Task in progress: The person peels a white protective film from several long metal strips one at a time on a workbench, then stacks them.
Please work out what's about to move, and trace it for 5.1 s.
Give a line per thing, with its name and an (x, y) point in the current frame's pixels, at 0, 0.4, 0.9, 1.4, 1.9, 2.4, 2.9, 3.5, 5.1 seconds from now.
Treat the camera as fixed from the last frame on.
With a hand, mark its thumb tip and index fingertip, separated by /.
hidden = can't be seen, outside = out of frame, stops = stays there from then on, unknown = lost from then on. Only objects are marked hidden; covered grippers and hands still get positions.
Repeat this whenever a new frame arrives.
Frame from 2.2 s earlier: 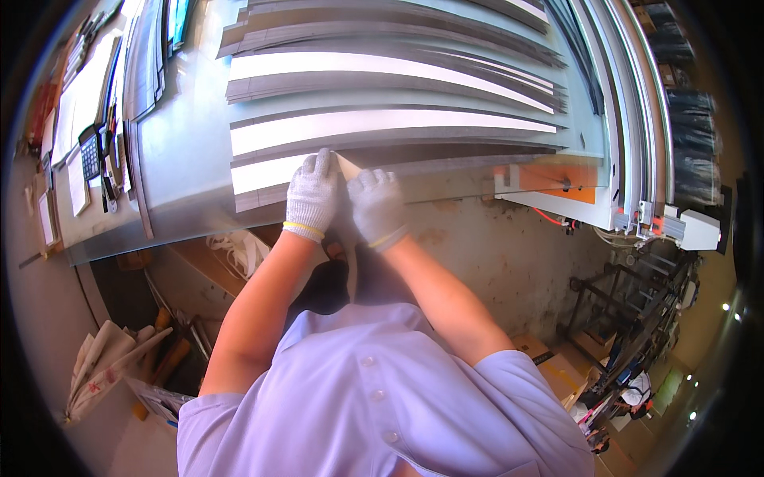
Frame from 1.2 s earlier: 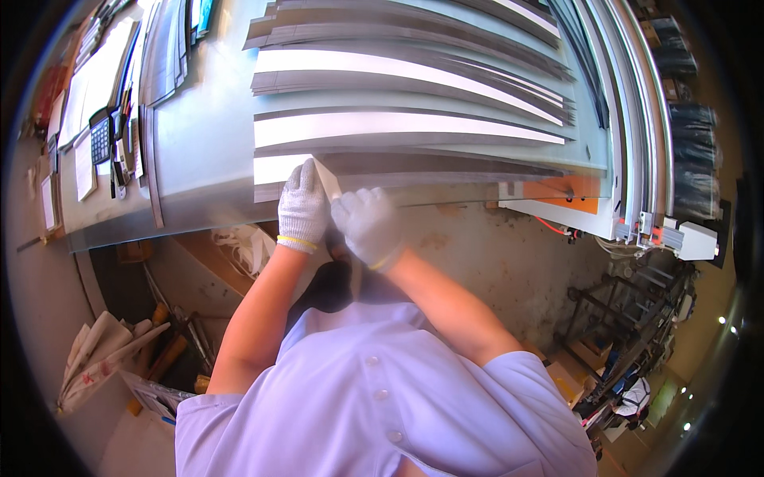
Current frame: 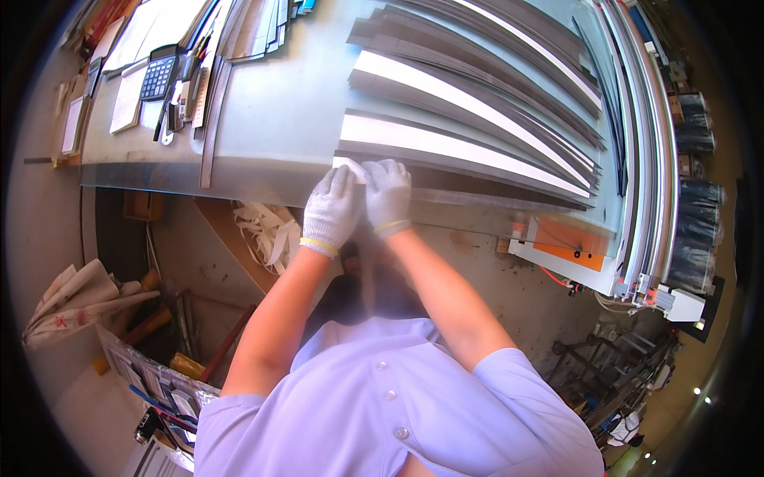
long tapered metal strip: (454, 185) (455, 186) (455, 183) (450, 186) (453, 186) (460, 183) (476, 189) (532, 171) (558, 109)
white protective film: (361, 175) (355, 179) (362, 207) (198, 271) hidden hidden hidden hidden hidden
long tapered metal strip: (472, 151) (472, 151) (472, 151) (472, 151) (472, 151) (472, 151) (472, 151) (472, 151) (522, 184)
white protective film: (469, 150) (469, 150) (469, 150) (469, 150) (469, 150) (469, 150) (469, 150) (469, 150) (525, 183)
small brown scraper: hidden hidden hidden hidden hidden hidden (609, 215) (609, 215) (593, 239)
left hand: (360, 196)/(352, 172) (353, 197)/(337, 171) (336, 191)/(339, 184) (127, 291)/(123, 280) (201, 240)/(193, 215) (442, 214)/(442, 172) (351, 196)/(328, 160) (423, 152)/(434, 137) (565, 225)/(577, 208)
right hand: (365, 177)/(366, 165) (367, 187)/(363, 183) (383, 153)/(372, 160) (457, 152)/(441, 155) (488, 215)/(475, 215) (509, 200)/(520, 186) (513, 212)/(525, 183) (567, 188)/(571, 179) (576, 248)/(577, 244)

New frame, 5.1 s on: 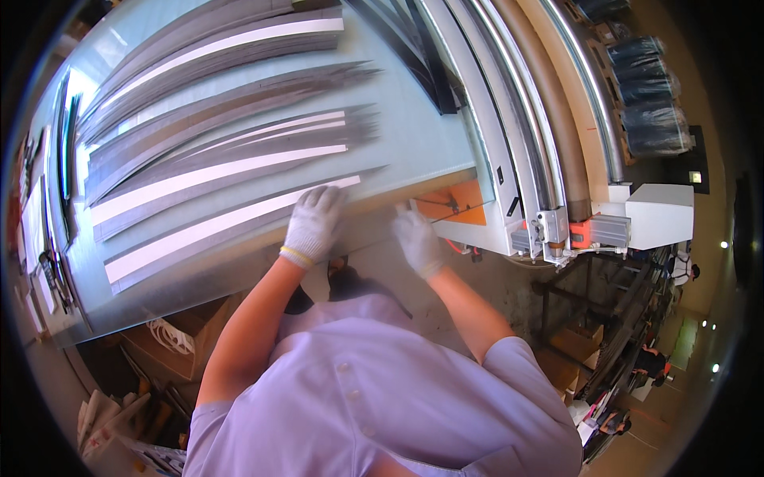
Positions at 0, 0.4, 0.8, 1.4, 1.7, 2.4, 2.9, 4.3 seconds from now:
small brown scraper: (413, 206) hidden hidden hidden hidden (411, 173) (417, 169) (417, 169)
left hand: (341, 219)/(343, 188) (352, 207)/(354, 179) (352, 207)/(354, 177) (348, 209)/(352, 180) (350, 211)/(352, 180) (349, 213)/(349, 185) (327, 209)/(333, 187) (319, 210)/(332, 189)
right hand: (393, 230)/(395, 224) (368, 180)/(368, 175) (367, 180)/(367, 176) (365, 188)/(364, 182) (363, 187)/(361, 181) (382, 181)/(385, 174) (356, 180)/(361, 180) (363, 192)/(358, 181)

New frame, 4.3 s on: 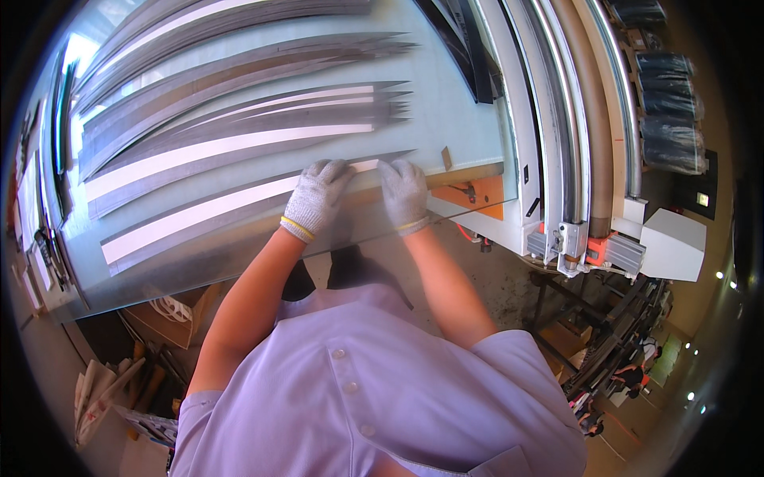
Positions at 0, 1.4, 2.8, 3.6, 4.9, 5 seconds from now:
left hand: (336, 191)/(351, 169) (337, 191)/(351, 168) (338, 190)/(352, 169) (338, 190)/(352, 168) (352, 185)/(357, 164) (349, 187)/(353, 164)
right hand: (385, 175)/(381, 164) (377, 163)/(384, 161) (366, 175)/(381, 169) (373, 159)/(386, 159) (369, 176)/(372, 172) (366, 180)/(369, 176)

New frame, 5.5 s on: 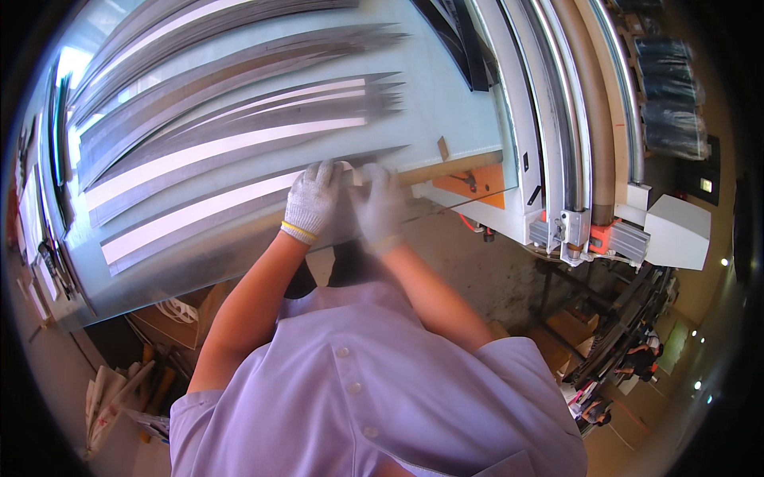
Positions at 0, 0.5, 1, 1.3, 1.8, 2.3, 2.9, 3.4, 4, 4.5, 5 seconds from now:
long tapered metal strip: (241, 197) (242, 200) (241, 201) (239, 201) (237, 203) (237, 203) (237, 204) (240, 204) (238, 203) (236, 206) (219, 211)
white protective film: (236, 198) (237, 201) (235, 202) (232, 204) (232, 204) (231, 205) (231, 205) (234, 205) (234, 205) (230, 207) (206, 218)
left hand: (334, 187)/(337, 165) (338, 193)/(339, 168) (306, 199)/(304, 175) (296, 202)/(296, 177) (302, 198)/(299, 181) (303, 200)/(303, 178) (301, 205)/(302, 179) (299, 204)/(301, 178) (299, 205)/(302, 179) (298, 206)/(299, 182) (246, 222)/(245, 202)
right hand: (356, 184)/(366, 177) (350, 186)/(351, 181) (329, 230)/(330, 227) (357, 201)/(360, 183) (324, 128)/(347, 88) (324, 183)/(339, 164) (321, 190)/(329, 186) (358, 151)/(380, 147) (362, 140)/(377, 139) (308, 197)/(311, 196) (276, 291)/(272, 282)

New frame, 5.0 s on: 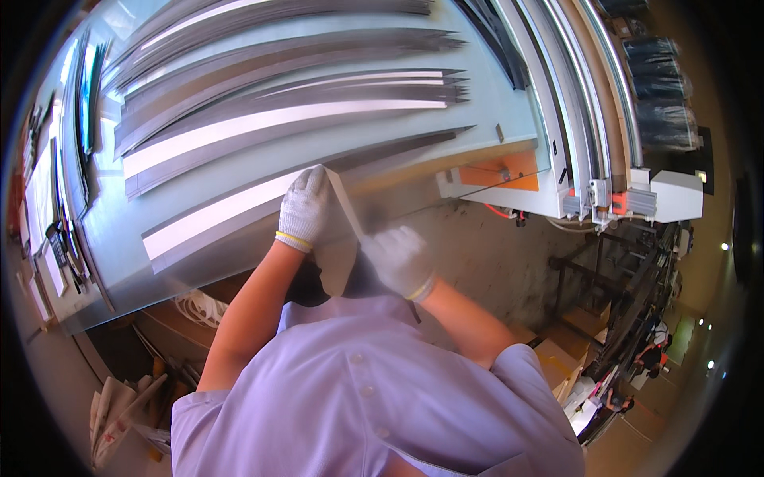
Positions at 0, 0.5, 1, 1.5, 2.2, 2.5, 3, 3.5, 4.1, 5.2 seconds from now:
long tapered metal strip: (294, 182) (277, 192) (280, 195) (259, 202) (263, 206) (255, 211) (236, 224) (231, 232) (222, 238) (224, 217)
white protective film: (291, 181) (274, 185) (272, 186) (238, 240) (243, 207) (223, 236) (200, 289) (199, 233) (176, 244) (188, 281)
left hand: (322, 194)/(323, 174) (297, 204)/(298, 181) (288, 210)/(285, 191) (233, 226)/(228, 208) (246, 237)/(240, 212) (230, 245)/(219, 223) (187, 262)/(180, 248) (181, 258)/(171, 247) (176, 265)/(163, 255) (168, 291)/(166, 287)
right hand: (372, 252)/(369, 243) (328, 195)/(347, 167) (301, 219)/(302, 217) (282, 303)/(281, 300) (250, 213)/(251, 212) (230, 259)/(231, 257) (229, 327)/(225, 324) (177, 268)/(173, 241) (175, 257)/(170, 252) (165, 233)/(177, 233)

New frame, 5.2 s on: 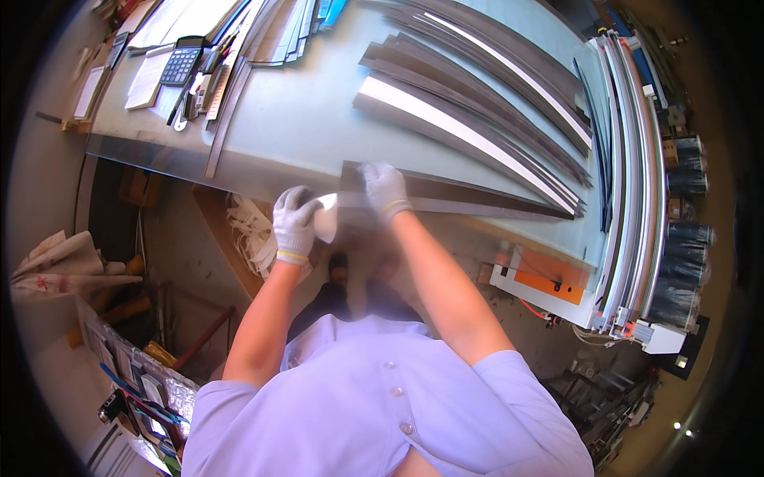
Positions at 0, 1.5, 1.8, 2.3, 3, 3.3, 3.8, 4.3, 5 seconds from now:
long tapered metal strip: (463, 198) (456, 213) (450, 211) (459, 215) (497, 128) stops
metal strip with white film: (480, 141) (480, 141) (480, 141) (480, 141) (480, 141) (480, 141) (471, 188) (461, 216) (477, 214)
left hand: (310, 210)/(315, 205) (387, 226)/(377, 179) (362, 218)/(350, 169) (373, 199)/(392, 184) (406, 91)/(427, 68) (465, 144)/(481, 118) (476, 190)/(482, 160) (467, 221)/(472, 189) (546, 256)/(553, 244)
right hand: (364, 163)/(363, 172) (467, 215)/(483, 211) (463, 215)/(480, 210) (522, 241)/(499, 235) (573, 256)/(578, 258) (564, 259)/(570, 255) (539, 288)/(542, 278) (568, 262)/(571, 259) (557, 247)/(557, 245)

